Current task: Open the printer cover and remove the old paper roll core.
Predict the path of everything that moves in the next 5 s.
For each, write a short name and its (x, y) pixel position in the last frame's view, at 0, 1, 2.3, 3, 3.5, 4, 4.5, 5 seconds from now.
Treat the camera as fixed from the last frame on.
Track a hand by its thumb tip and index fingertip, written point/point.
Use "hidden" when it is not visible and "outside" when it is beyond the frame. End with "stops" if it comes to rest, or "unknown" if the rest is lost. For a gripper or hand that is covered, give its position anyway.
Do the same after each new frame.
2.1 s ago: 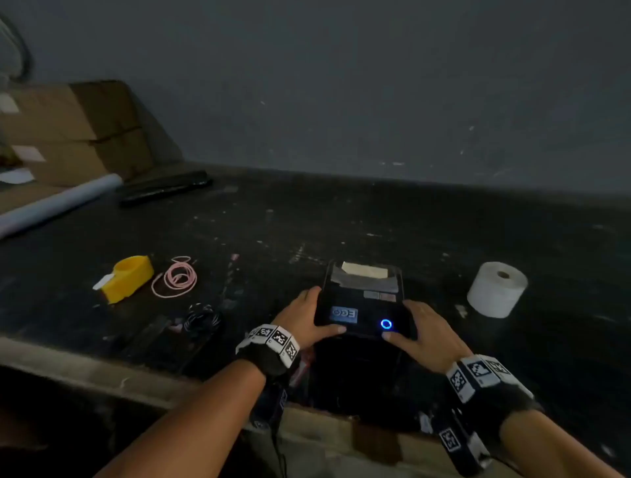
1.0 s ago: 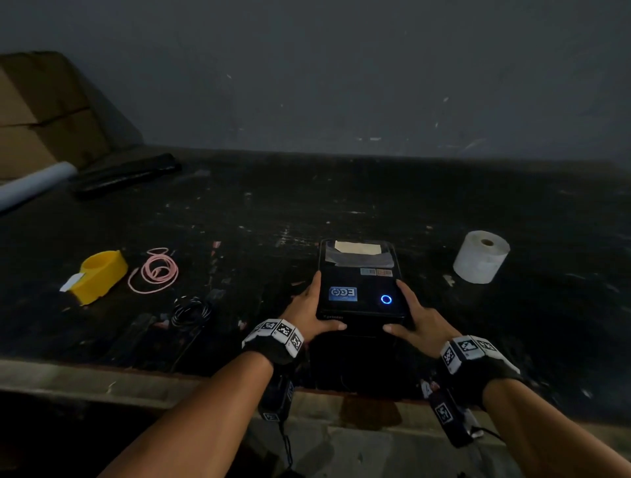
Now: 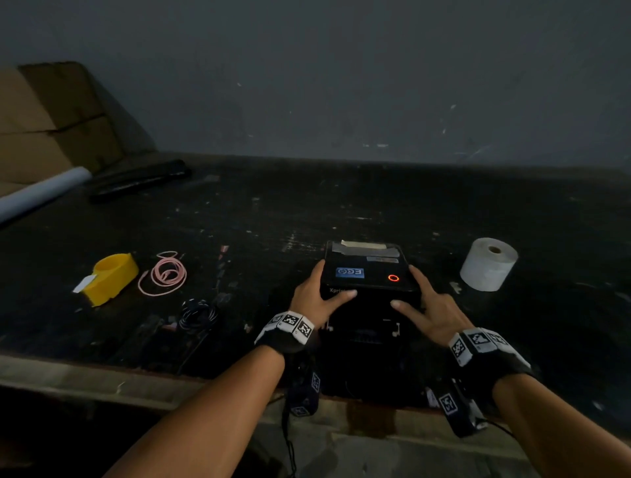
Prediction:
black label printer with hinged cover: (367, 271) (366, 221) stops
brown cardboard roll core: hidden (359, 278) (359, 278) (359, 278) (359, 277) (373, 258) (424, 276) (500, 297)
black roll spindle with side plate: hidden hidden hidden hidden hidden (402, 260) (457, 279) (539, 305)
black spindle end plate: hidden hidden hidden hidden hidden hidden (397, 260) (468, 273)
left hand: (353, 292)/(332, 258) (353, 197)/(335, 197) (350, 187)/(332, 195) (341, 277)/(332, 270) (344, 278)/(333, 265) (346, 252)/(350, 241) (397, 264)/(399, 264) (472, 279)/(463, 269)
right hand: (392, 301)/(411, 263) (394, 196)/(407, 194) (396, 185)/(406, 187) (377, 286)/(386, 271) (377, 284)/(383, 265) (402, 266)/(402, 248) (453, 286)/(455, 274) (535, 309)/(533, 303)

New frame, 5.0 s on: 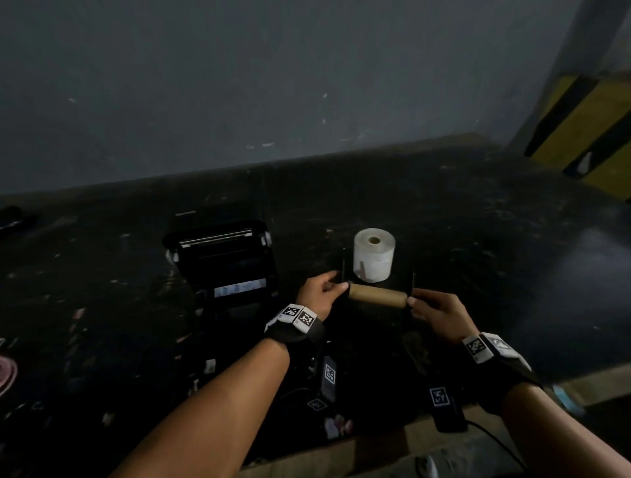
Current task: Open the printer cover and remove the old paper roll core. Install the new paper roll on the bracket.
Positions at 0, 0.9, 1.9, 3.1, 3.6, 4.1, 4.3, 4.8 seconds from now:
brown cardboard roll core: (378, 296) (388, 292) (386, 304) (391, 309) stops
white paper roll: (374, 254) (374, 254) (374, 254) (371, 254) (369, 253) (385, 241) (391, 238) (398, 231)
black roll spindle with side plate: (411, 296) (415, 284) (442, 298) hidden hidden hidden hidden hidden
black spindle end plate: (344, 279) (354, 292) hidden hidden hidden hidden hidden hidden
left hand: (347, 285)/(341, 275) (366, 310)/(346, 281) (379, 317)/(370, 305) (369, 265)/(349, 247) (364, 262)/(355, 241) (384, 230)/(364, 219) (391, 226)/(375, 215) (398, 216)/(385, 207)
right hand: (408, 300)/(408, 293) (413, 289)/(410, 284) (448, 303)/(448, 303) (368, 253)/(364, 231) (363, 251)/(356, 235) (398, 218)/(395, 217) (408, 214)/(403, 213) (416, 218)/(409, 212)

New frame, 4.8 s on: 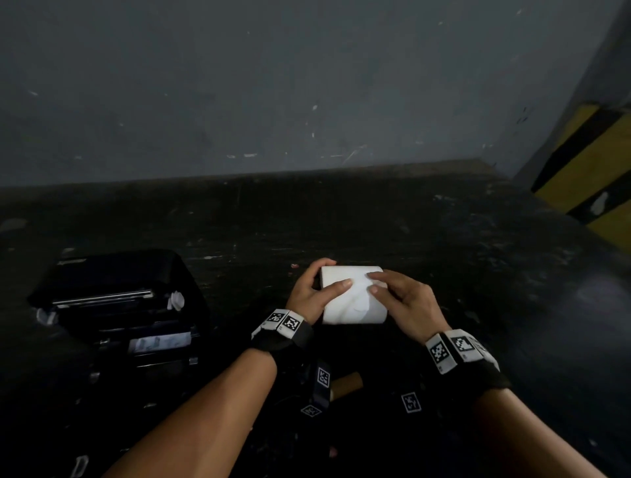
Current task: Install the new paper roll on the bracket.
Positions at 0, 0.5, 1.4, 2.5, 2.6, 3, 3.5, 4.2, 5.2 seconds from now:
white paper roll: (353, 295) (351, 294) (344, 294) (338, 315) (337, 317) (334, 346) (325, 374) (339, 352) (338, 322)
black roll spindle with side plate: hidden hidden hidden hidden hidden (419, 377) (411, 373) (420, 341) (427, 311)
small white sticker: hidden (360, 300) (356, 294) (400, 342) (400, 342) (403, 349) stops
left hand: (350, 281)/(340, 264) (354, 281)/(341, 263) (340, 277)/(329, 269) (333, 297)/(323, 287) (332, 300)/(323, 289) (327, 329)/(315, 319) (316, 356)/(305, 346) (331, 335)/(320, 321) (330, 307)/(321, 287)
right hand: (372, 287)/(367, 276) (364, 287)/(363, 285) (361, 295)/(358, 296) (403, 325)/(409, 329) (410, 327)/(413, 330) (411, 381)/(416, 374) (401, 374)/(407, 375) (446, 334)/(453, 323) (455, 305)/(458, 288)

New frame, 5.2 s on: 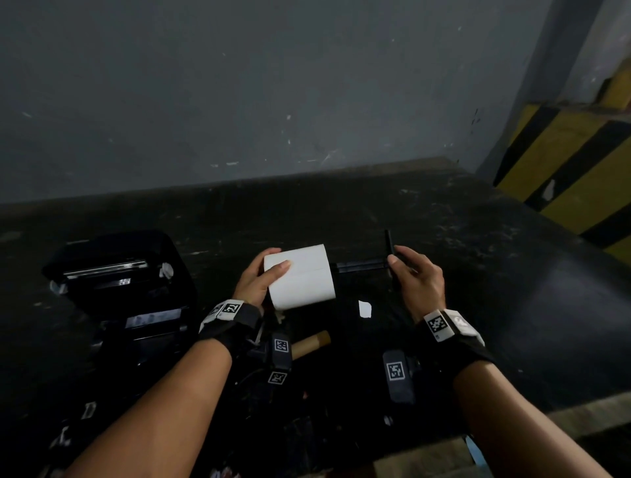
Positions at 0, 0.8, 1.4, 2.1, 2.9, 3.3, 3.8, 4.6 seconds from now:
white paper roll: (300, 277) (302, 279) (317, 279) (318, 278) (305, 274) (314, 291) (320, 314) (319, 318)
black roll spindle with side plate: (371, 265) (366, 266) (349, 267) hidden hidden hidden hidden hidden
left hand: (291, 263)/(285, 251) (288, 263)/(287, 250) (308, 264)/(302, 249) (311, 266)/(303, 249) (290, 264)/(280, 238) (258, 344)/(253, 324) (257, 382)/(259, 358) (260, 368)/(252, 363)
right hand: (390, 256)/(395, 245) (385, 259)/(387, 247) (342, 265)/(346, 251) (330, 261)/(342, 239) (316, 262)/(329, 241) (326, 279)/(337, 262) (333, 302)/(344, 285) (329, 304)/(342, 288)

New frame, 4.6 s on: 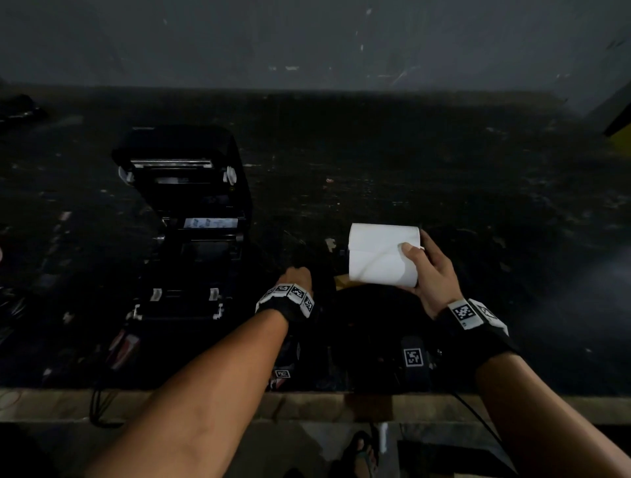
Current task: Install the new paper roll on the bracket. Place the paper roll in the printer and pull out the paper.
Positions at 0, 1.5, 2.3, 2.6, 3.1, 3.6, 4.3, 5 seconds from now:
white paper roll: (384, 255) (386, 223) (386, 219) (385, 219) (383, 217) (354, 209) (187, 237) (171, 218)
black spindle end plate: hidden (328, 216) (335, 208) (336, 214) (337, 214) (307, 210) hidden hidden
left hand: (308, 290)/(300, 284) (327, 238)/(336, 213) (336, 239)/(342, 216) (330, 224)/(338, 215) (336, 218)/(347, 218) (329, 182)/(330, 192) (158, 239)/(164, 220) (146, 218)/(149, 201)
right hand: (401, 243)/(414, 228) (409, 212)/(413, 195) (411, 207)/(422, 187) (409, 206)/(423, 184) (406, 207)/(421, 181) (374, 201)/(396, 165) (211, 207)/(232, 191) (208, 200)/(208, 201)

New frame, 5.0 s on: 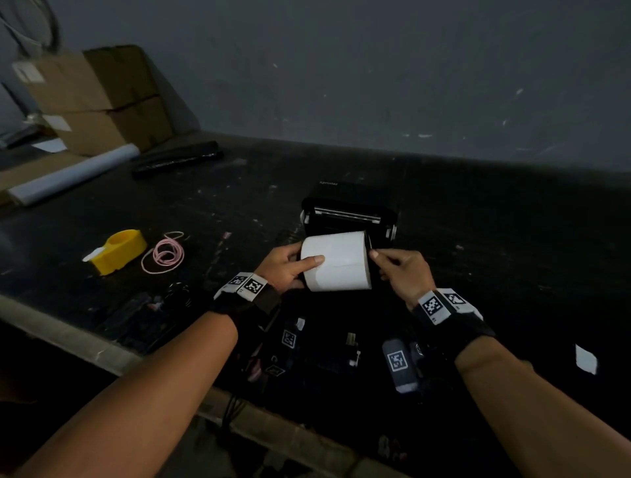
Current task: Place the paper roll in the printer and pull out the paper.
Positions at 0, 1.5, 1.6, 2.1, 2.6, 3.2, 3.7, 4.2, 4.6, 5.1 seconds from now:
white paper roll: (336, 261) (340, 282) stops
left hand: (320, 258)/(321, 243) (325, 282)/(322, 252) (326, 282)/(323, 253) (328, 285)/(326, 257) stops
right hand: (372, 252)/(368, 252) (373, 293)/(373, 289) (374, 294)/(374, 291) (378, 296)/(378, 290) (374, 298)/(375, 293) (372, 297)/(374, 293) (374, 289)/(375, 286) (375, 290)/(375, 288) (372, 296)/(374, 296) (374, 292)/(375, 293)

